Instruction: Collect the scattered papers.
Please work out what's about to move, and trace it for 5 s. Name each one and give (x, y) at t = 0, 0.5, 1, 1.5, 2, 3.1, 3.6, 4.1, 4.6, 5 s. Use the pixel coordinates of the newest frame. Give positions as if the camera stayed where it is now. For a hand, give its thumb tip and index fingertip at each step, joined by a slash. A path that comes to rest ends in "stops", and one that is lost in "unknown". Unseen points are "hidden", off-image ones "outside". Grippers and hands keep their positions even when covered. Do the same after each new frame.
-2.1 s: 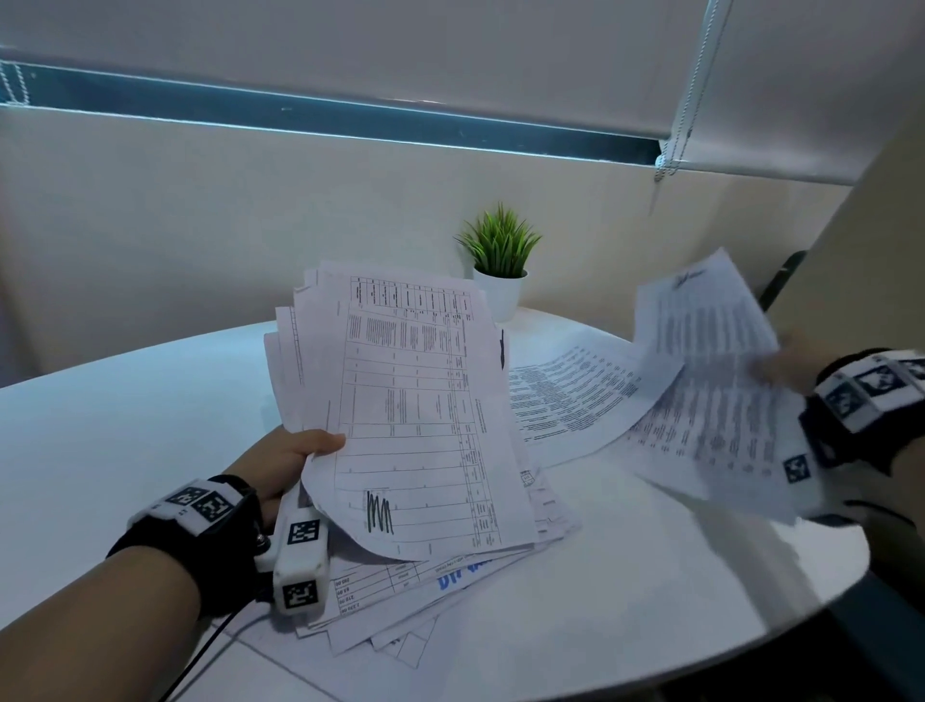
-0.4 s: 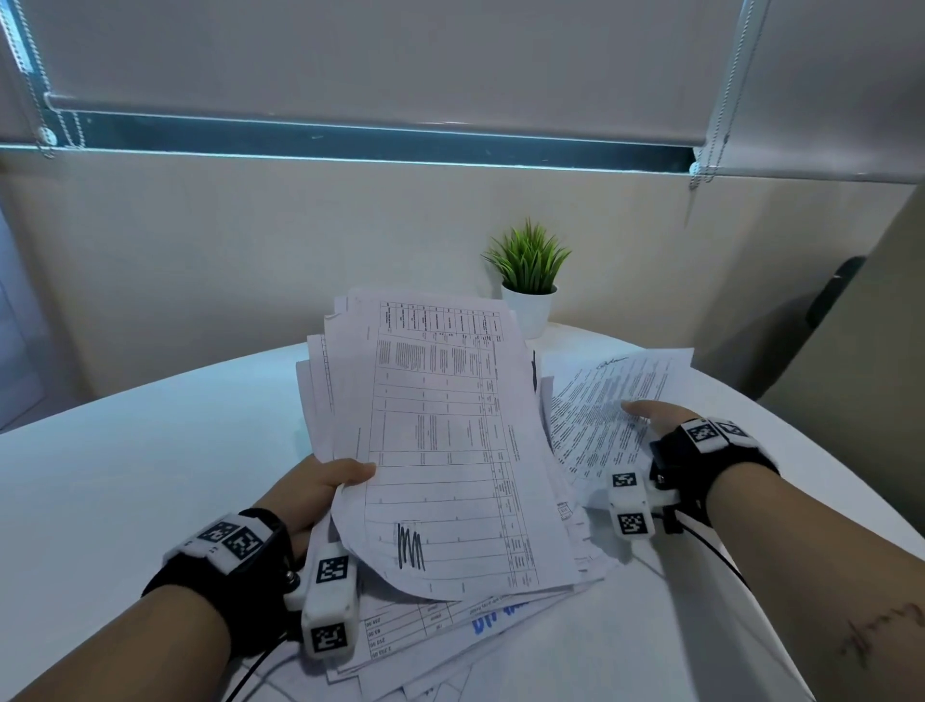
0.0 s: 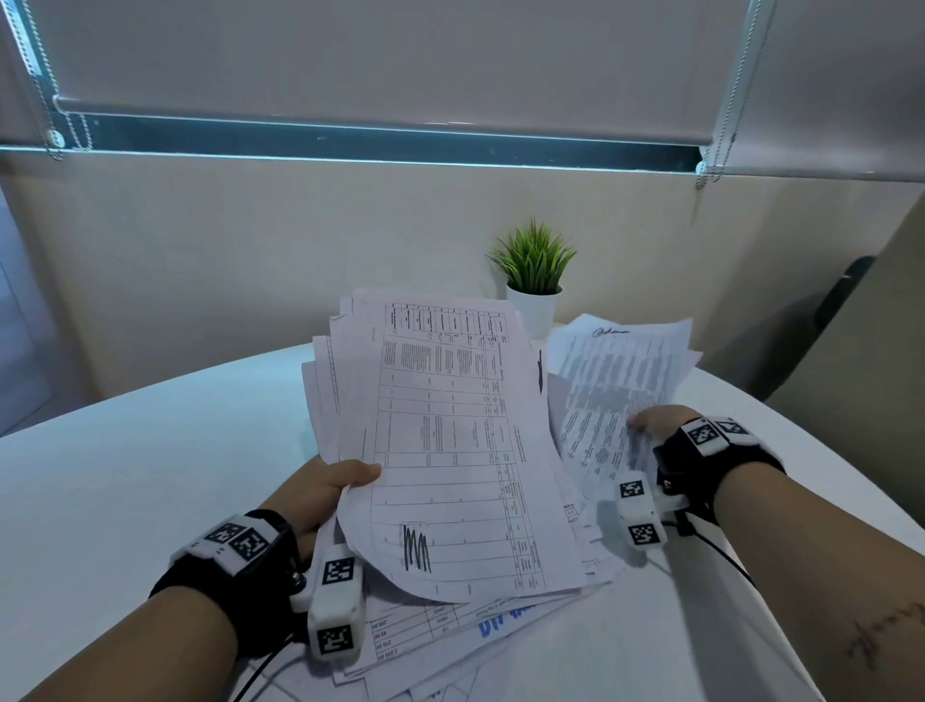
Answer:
stack of papers: (445, 463) (448, 466) (444, 479) (436, 472) (438, 467) (443, 464) (444, 468) (446, 466) (446, 464) (442, 500)
printed sheet marked Admin: (614, 398) (646, 287) (616, 218) (469, 411) (451, 423) (449, 427) (450, 428) (449, 429) (447, 427) (439, 497)
blank white sheet: hidden (594, 428) (594, 428) hidden hidden (645, 481) (664, 515) (668, 500) (604, 112) (457, 324)
left hand: (381, 477)/(396, 458) (378, 476)/(396, 456) (377, 478)/(392, 466) (381, 482)/(397, 460) (349, 409)/(386, 427) (393, 473)/(397, 451) (388, 484)/(401, 453) (395, 478)/(398, 451) (393, 472)/(396, 442) (392, 469)/(397, 448)
right hand: (626, 421)/(635, 424) (702, 285)/(695, 271) (685, 210)/(665, 194) (522, 418)/(535, 412) (494, 439)/(541, 412) (652, 473)/(668, 452) (688, 526)/(723, 456) (737, 462)/(743, 453) (749, 76)/(733, 60) (546, 334)/(555, 309)

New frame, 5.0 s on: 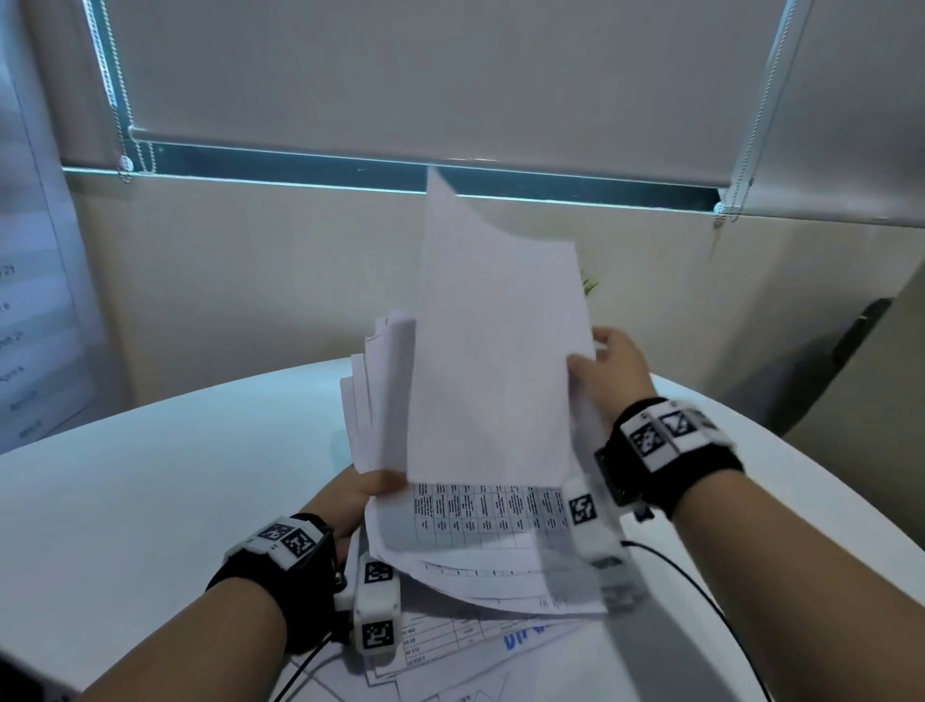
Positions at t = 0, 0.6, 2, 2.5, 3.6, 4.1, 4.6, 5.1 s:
stack of papers: (470, 514) (467, 479) (664, 502) (657, 502) (626, 520) (625, 512) (605, 514) (608, 503)
blank white sheet: (494, 347) (474, 442) (667, 467) (660, 474) (657, 509) hidden hidden hidden
sheet with printed table: hidden hidden (419, 570) (390, 570) (578, 428) (583, 466) (588, 480) (595, 469)
left hand: (425, 481)/(427, 462) (414, 480)/(429, 471) (389, 547)/(379, 458) (328, 508)/(324, 476) (490, 445)/(486, 407) (555, 507)/(520, 519) (520, 508)/(495, 462) (529, 501)/(530, 477)
right hand: (573, 360)/(582, 337) (535, 454)/(560, 485) (710, 516)/(702, 535) (710, 518)/(699, 520) (650, 511)/(645, 526) (649, 503)/(651, 506) (665, 533)/(642, 538) (683, 496)/(640, 518)

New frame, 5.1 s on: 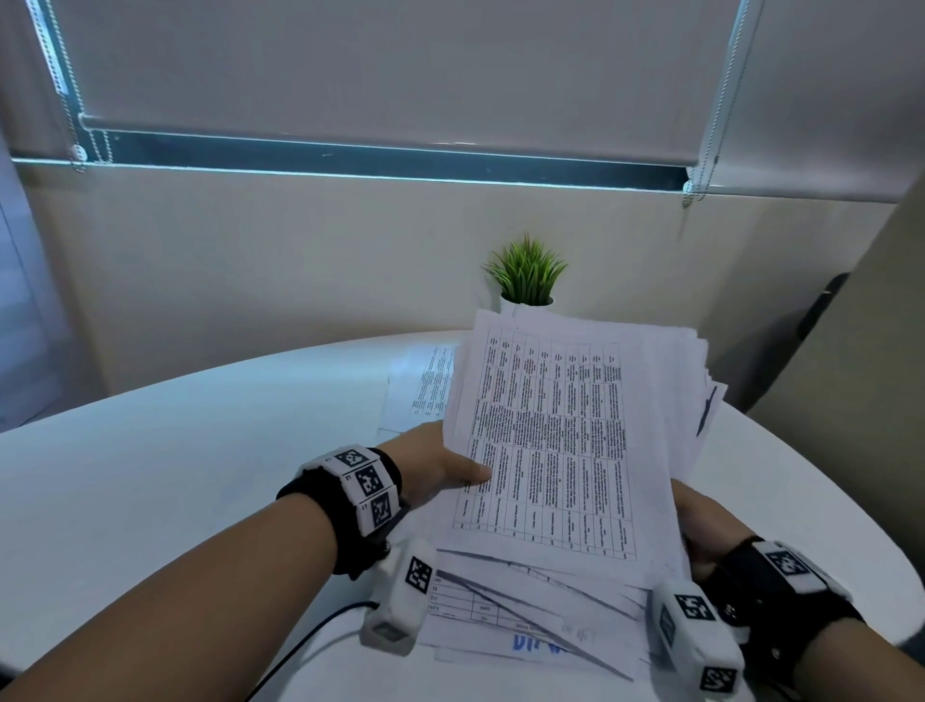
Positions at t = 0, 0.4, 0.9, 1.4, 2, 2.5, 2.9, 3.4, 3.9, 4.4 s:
stack of papers: (564, 478) (568, 482) (570, 479) (566, 479) (559, 482) (572, 486) (568, 503) (538, 490) (506, 474) (473, 452)
sheet with printed table: (552, 446) (554, 449) (559, 451) (555, 454) (550, 458) (580, 472) hidden hidden hidden hidden
pair of printed sheets, one with red heading: (419, 385) (419, 385) (407, 428) (385, 438) (340, 370) (487, 525) (543, 515) (507, 480) (483, 472) (458, 451)
left hand: (488, 479)/(491, 456) (452, 399)/(459, 426) (364, 450)/(340, 467) (329, 455)/(297, 454) (296, 261)/(306, 267) (544, 414)/(560, 413) (582, 435)/(566, 346) (457, 438)/(421, 446) (427, 441)/(441, 439) (401, 441)/(420, 426)
right hand: (630, 467)/(597, 492) (614, 505)/(612, 514) (614, 508)/(609, 513) (627, 504)/(623, 519) (614, 504)/(616, 521) (574, 490)/(605, 534) (583, 498)/(578, 506) (596, 497)/(589, 511) (587, 445)/(565, 471) (521, 452)/(548, 455)

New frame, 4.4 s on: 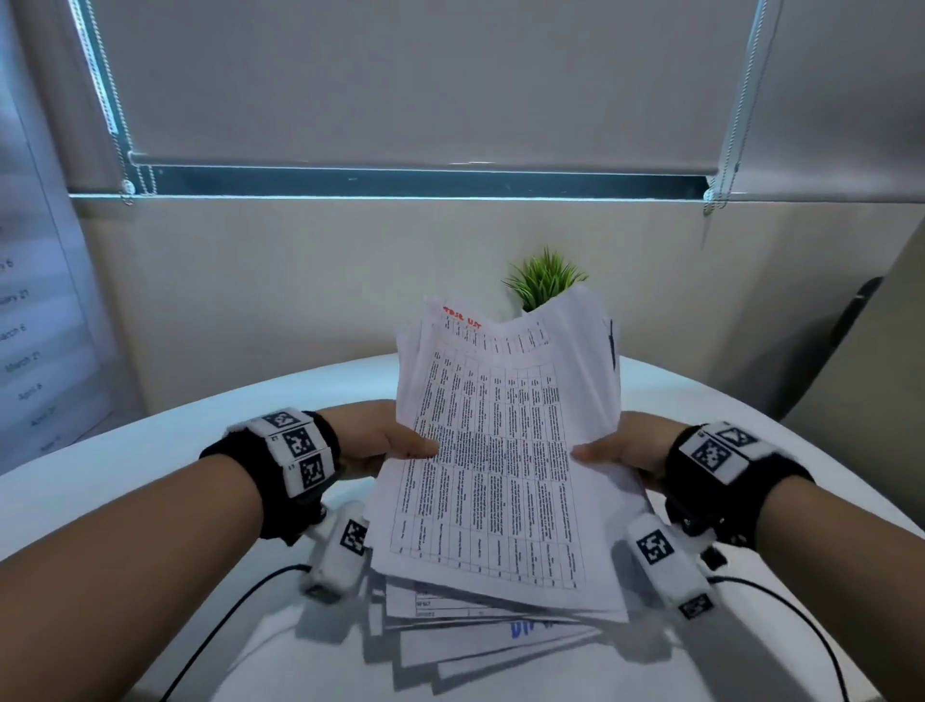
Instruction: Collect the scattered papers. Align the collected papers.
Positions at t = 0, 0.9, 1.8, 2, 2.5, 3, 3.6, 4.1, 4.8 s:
stack of papers: (503, 463) (497, 339) (501, 323) (500, 384) (504, 376) (493, 381) (496, 375) (501, 379) (498, 384)
pair of printed sheets, one with red heading: (491, 463) (483, 377) (480, 369) (485, 422) (498, 406) (485, 411) (484, 405) (491, 409) hidden
left hand: (432, 453)/(450, 439) (444, 372)/(423, 333) (439, 324)/(409, 285) (438, 330)/(407, 288) (454, 360)/(424, 331) (438, 350)/(409, 318) (435, 354)/(417, 337) (438, 393)/(426, 371) (444, 308)/(447, 283)
right hand: (551, 463)/(577, 466) (544, 379)/(572, 353) (573, 326)/(592, 316) (569, 333)/(594, 317) (557, 365)/(589, 342) (558, 353)/(594, 334) (551, 350)/(574, 336) (543, 401)/(568, 380) (571, 326)/(571, 300)

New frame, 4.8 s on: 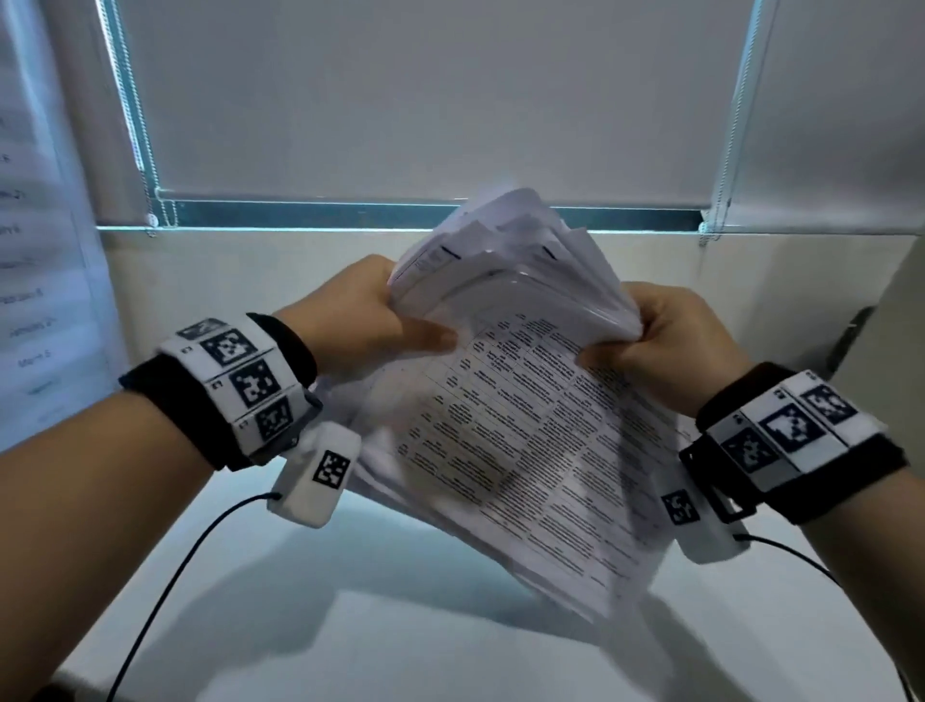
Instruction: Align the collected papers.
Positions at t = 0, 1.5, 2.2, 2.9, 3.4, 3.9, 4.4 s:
stack of papers: (506, 412) (517, 443) (524, 396) (519, 448) stops
left hand: (455, 341)/(458, 319) (416, 422)/(421, 410) (415, 374)/(415, 358) (366, 336)/(365, 348) (445, 451)/(386, 350) (416, 361)/(377, 324) (380, 346)/(383, 345)
right hand: (573, 358)/(573, 334) (600, 411)/(614, 380) (618, 373)/(636, 347) (608, 430)/(613, 399) (605, 431)/(603, 394) (608, 415)/(610, 380) (605, 416)/(611, 386)

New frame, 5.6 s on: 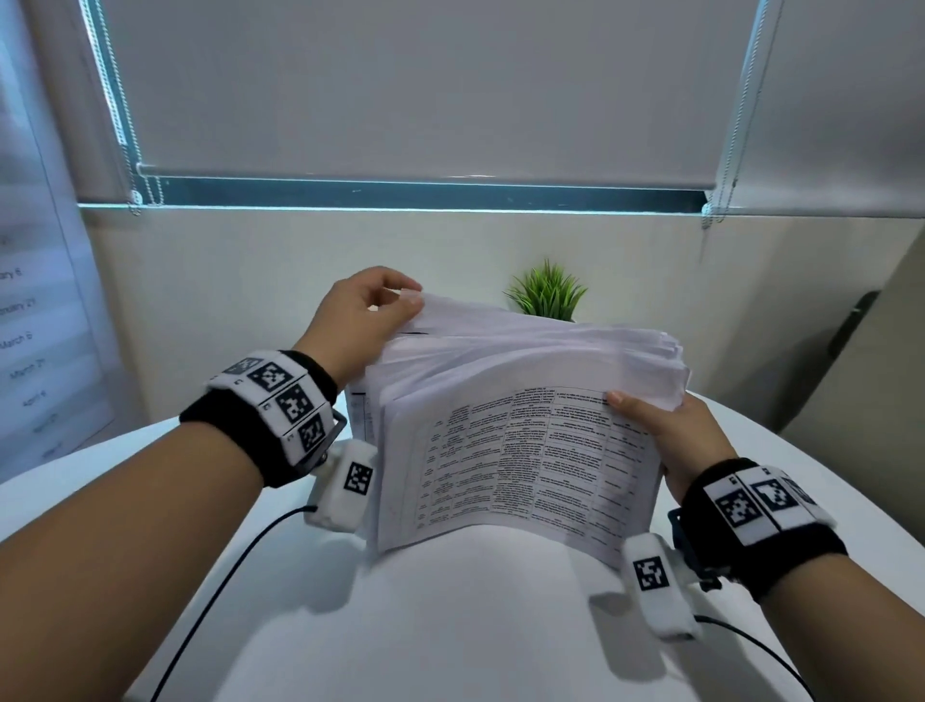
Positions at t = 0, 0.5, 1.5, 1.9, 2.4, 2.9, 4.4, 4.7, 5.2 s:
stack of papers: (520, 431) (516, 429) (523, 425) (531, 344) (522, 381) (511, 425) (503, 433) (504, 426) (495, 403)
left hand: (419, 293)/(423, 293) (387, 311)/(390, 314) (419, 419)/(420, 383) (436, 362)/(416, 343) (418, 363)/(407, 342) (415, 307)/(423, 303) (420, 399)/(410, 377) (417, 397)/(369, 328) (456, 350)/(433, 358)
right hand: (604, 399)/(608, 379) (600, 401)/(607, 380) (639, 382)/(628, 366) (624, 331)/(638, 313) (619, 356)/(644, 323) (629, 332)/(626, 332) (588, 416)/(599, 380) (593, 429)/(595, 403) (579, 333)/(690, 233)

